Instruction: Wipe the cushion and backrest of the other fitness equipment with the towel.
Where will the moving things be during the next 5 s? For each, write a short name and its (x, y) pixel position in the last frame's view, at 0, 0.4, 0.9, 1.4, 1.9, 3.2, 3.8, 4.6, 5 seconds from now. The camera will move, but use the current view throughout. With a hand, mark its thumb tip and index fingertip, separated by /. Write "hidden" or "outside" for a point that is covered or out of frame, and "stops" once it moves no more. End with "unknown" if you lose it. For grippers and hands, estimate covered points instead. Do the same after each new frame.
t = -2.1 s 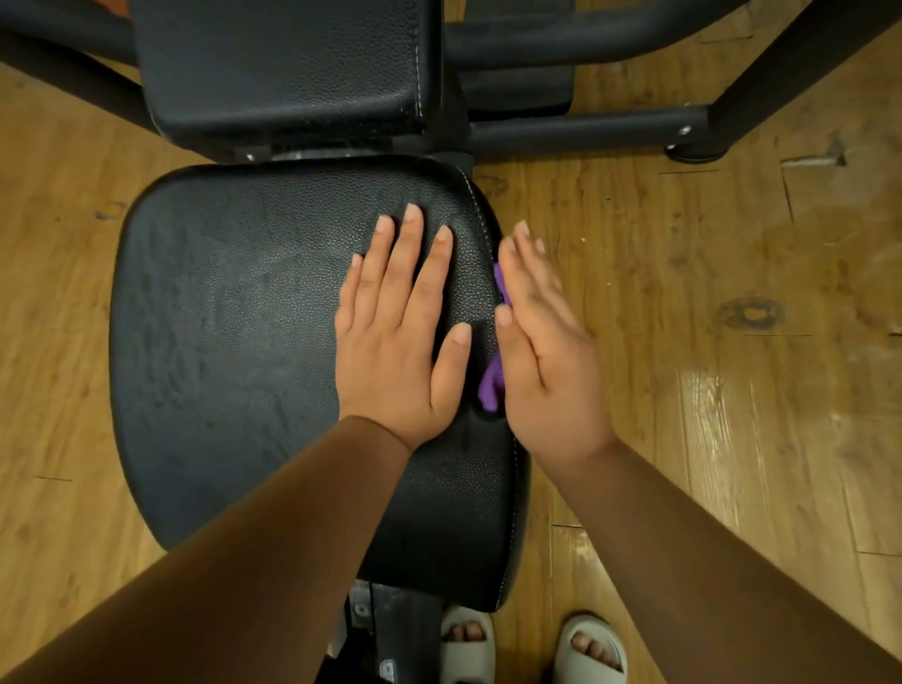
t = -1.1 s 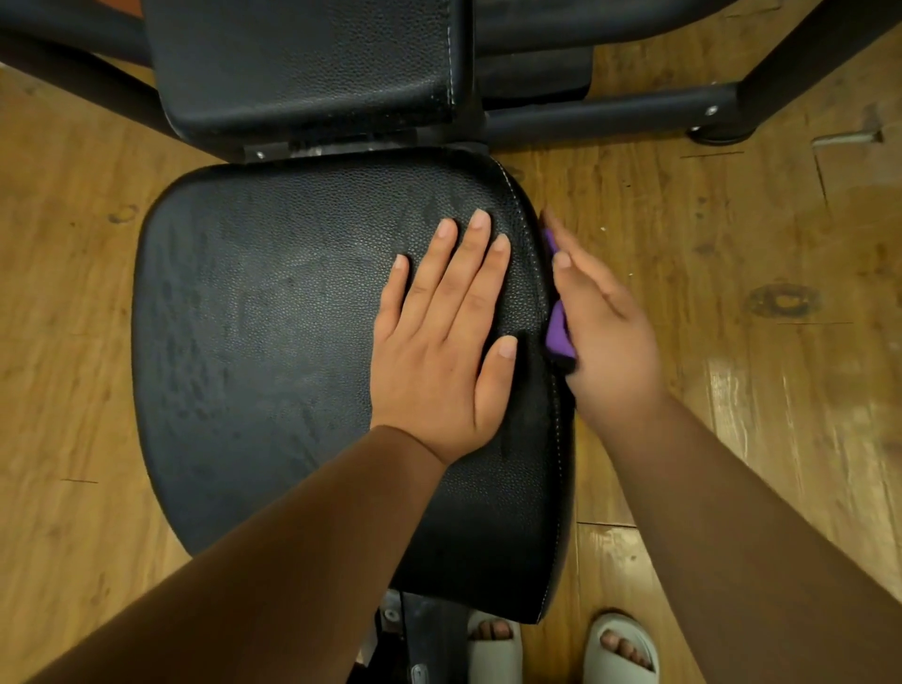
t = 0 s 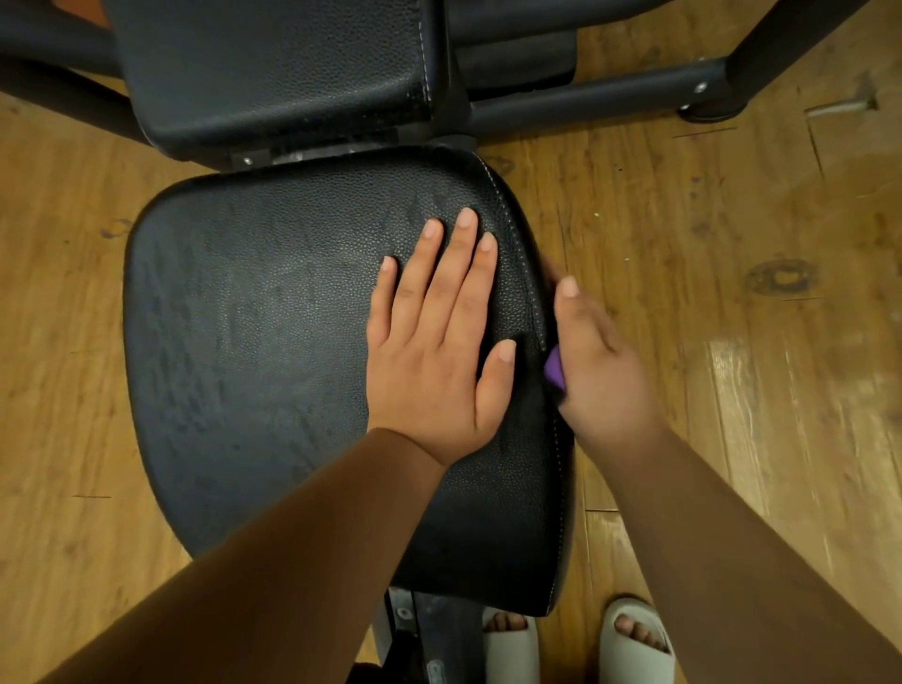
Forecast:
purple towel with black trim: (555, 367) (558, 381) (539, 385) (536, 462) (532, 477) (559, 401) (571, 401) (566, 425) (557, 457)
left hand: (504, 322)/(478, 234) (504, 324)/(477, 234) (490, 312)/(471, 234) (490, 394)/(473, 306) (488, 397)/(473, 309) (523, 352)/(497, 264) stops
right hand: (561, 271)/(533, 253) (560, 289)/(532, 263) (548, 303)/(564, 245) (548, 375)/(557, 302) (550, 395)/(545, 323) (557, 330)/(554, 275) (561, 327)/(545, 285) (563, 345)/(554, 294) (558, 368)/(566, 303)

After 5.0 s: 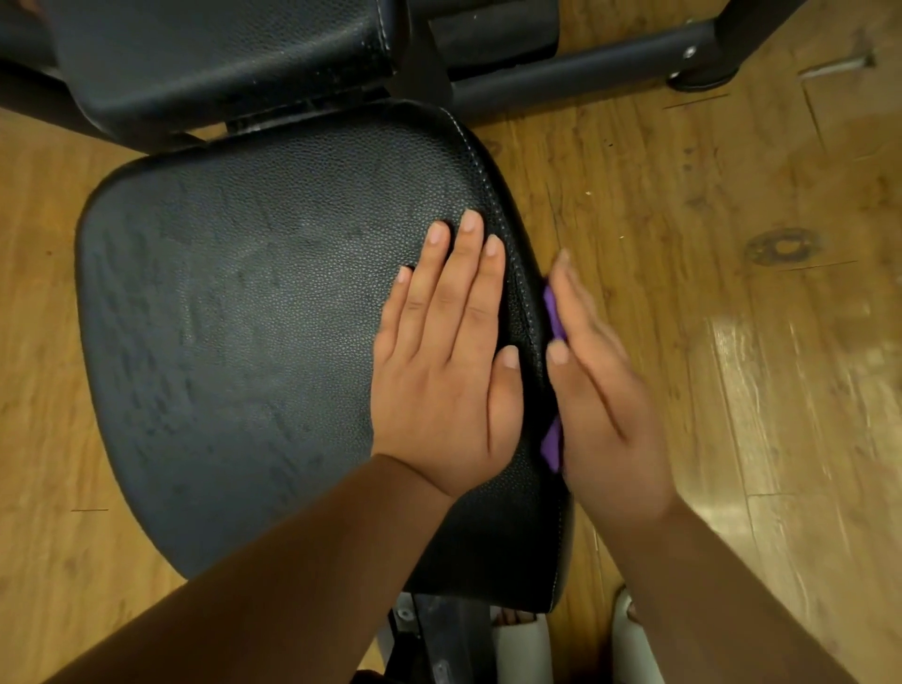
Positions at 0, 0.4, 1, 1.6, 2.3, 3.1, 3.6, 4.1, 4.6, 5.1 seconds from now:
purple towel with black trim: (552, 439) (543, 487) (537, 495) (537, 509) (536, 473) (562, 460) (581, 483) (591, 493) (563, 538) (554, 535)
left hand: (503, 330)/(478, 235) (492, 332)/(482, 240) (496, 386)/(481, 290) (495, 387)/(478, 293) (499, 385)/(480, 292) (533, 408)/(513, 317) (534, 409)/(511, 318) (533, 412)/(514, 319) (544, 428)/(513, 334) (534, 479)/(532, 386)
right hand: (549, 342)/(554, 270) (544, 381)/(542, 306) (539, 390)/(531, 319) (545, 408)/(545, 338) (547, 378)/(547, 308) (559, 369)/(567, 305) (569, 403)/(557, 346) (572, 412)/(551, 366) (568, 446)/(571, 380) (571, 444)/(587, 372)

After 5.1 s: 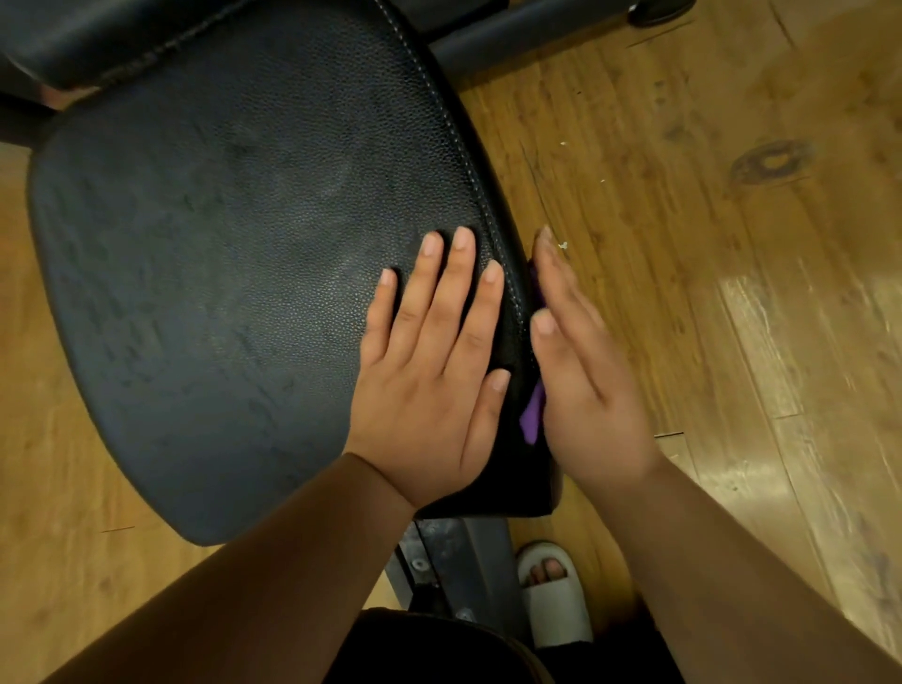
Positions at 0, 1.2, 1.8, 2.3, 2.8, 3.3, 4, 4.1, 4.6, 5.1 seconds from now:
purple towel with black trim: (533, 412) (512, 459) (520, 453) (522, 494) (544, 433) (527, 493) (532, 501) (539, 484) (540, 503) (552, 481)
left hand: (502, 352)/(485, 254) (498, 354)/(485, 259) (495, 354)/(484, 261) (502, 359)/(487, 268) (516, 395)/(495, 301) (527, 409)/(510, 309) (525, 425)/(507, 339) (526, 428)/(505, 339) (530, 431)/(507, 342) (525, 433)/(512, 343)
right hand: (535, 310)/(545, 239) (516, 361)/(534, 277) (529, 357)/(541, 279) (534, 399)/(549, 324) (542, 441)/(566, 358) (545, 408)/(567, 333) (555, 412)/(566, 343) (558, 393)/(562, 327) (552, 420)/(557, 355) (557, 386)/(544, 333)

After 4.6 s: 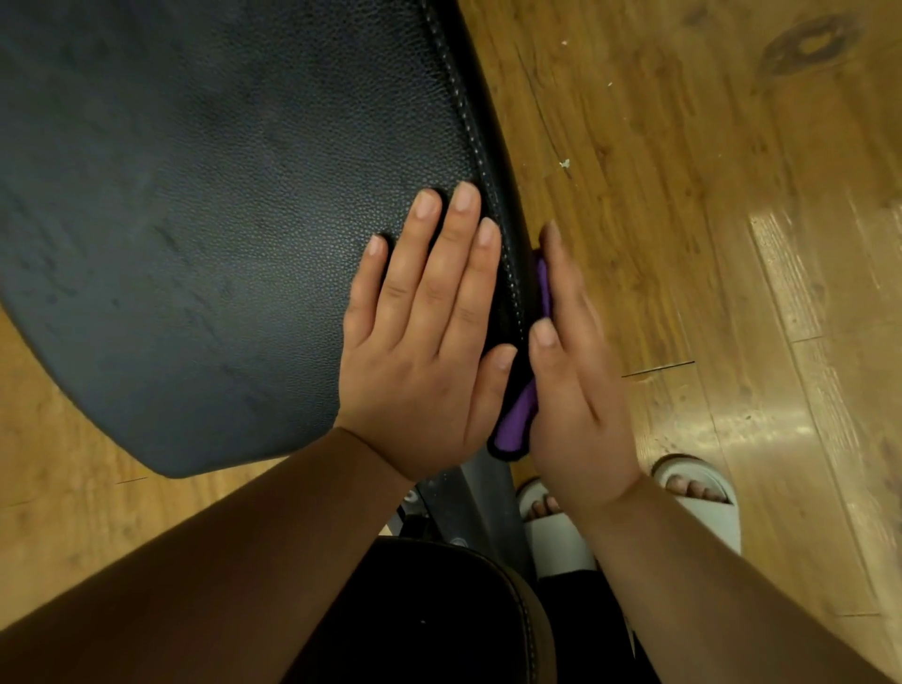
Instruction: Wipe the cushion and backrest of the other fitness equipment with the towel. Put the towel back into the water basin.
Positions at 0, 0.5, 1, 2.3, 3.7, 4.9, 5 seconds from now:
purple towel with black trim: (520, 412) (534, 387) (546, 414) hidden hidden hidden hidden
right hand: (533, 315)/(541, 243) (539, 274)/(526, 219) (538, 314)/(549, 243) unknown

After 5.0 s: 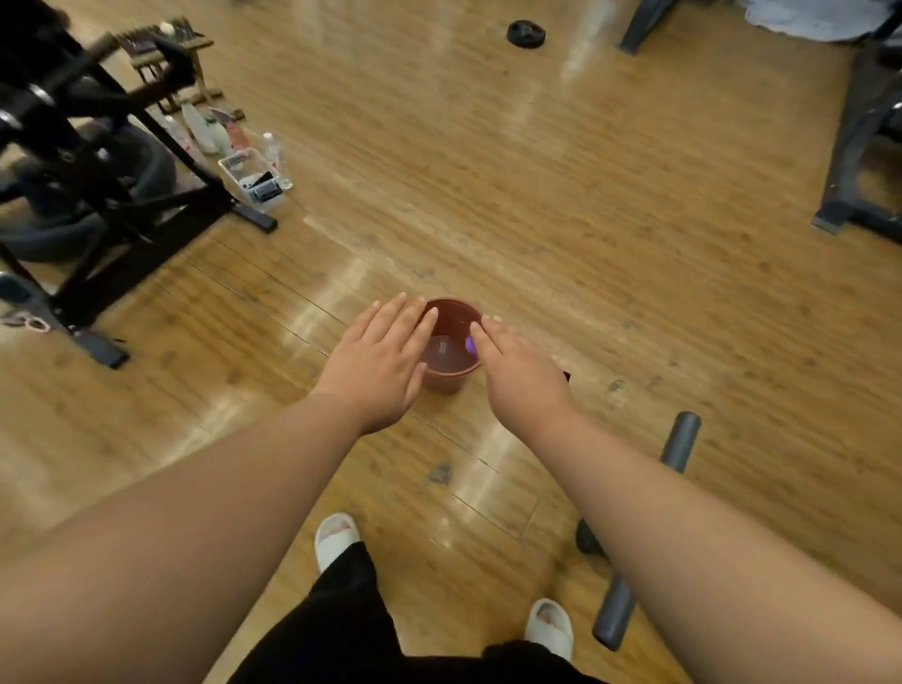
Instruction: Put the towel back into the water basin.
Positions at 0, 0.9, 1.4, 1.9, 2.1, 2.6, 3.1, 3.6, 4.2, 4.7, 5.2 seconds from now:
purple towel with black trim: (472, 346) (449, 214) (537, 176) (577, 160) (578, 164) (555, 186) (541, 179) (518, 167) (519, 225) (497, 299) (457, 363)
left hand: (422, 356)/(417, 310) (400, 196)/(414, 172) (507, 153)/(538, 138) (565, 137)/(574, 159) (584, 141)/(583, 149) (587, 174)/(582, 161) (552, 171)/(564, 158) (540, 159)/(539, 153) (549, 204)/(543, 206) (514, 285)/(513, 286) (474, 348)/(473, 350)
right hand: (497, 359)/(474, 309) (459, 226)/(455, 197) (544, 191)/(557, 158) (567, 172)/(605, 152) (570, 164)/(618, 154) (575, 172)/(605, 190) (572, 181)/(568, 170) (566, 157)/(553, 153) (556, 229)/(555, 233) (519, 319)/(513, 318) (467, 379)/(464, 382)

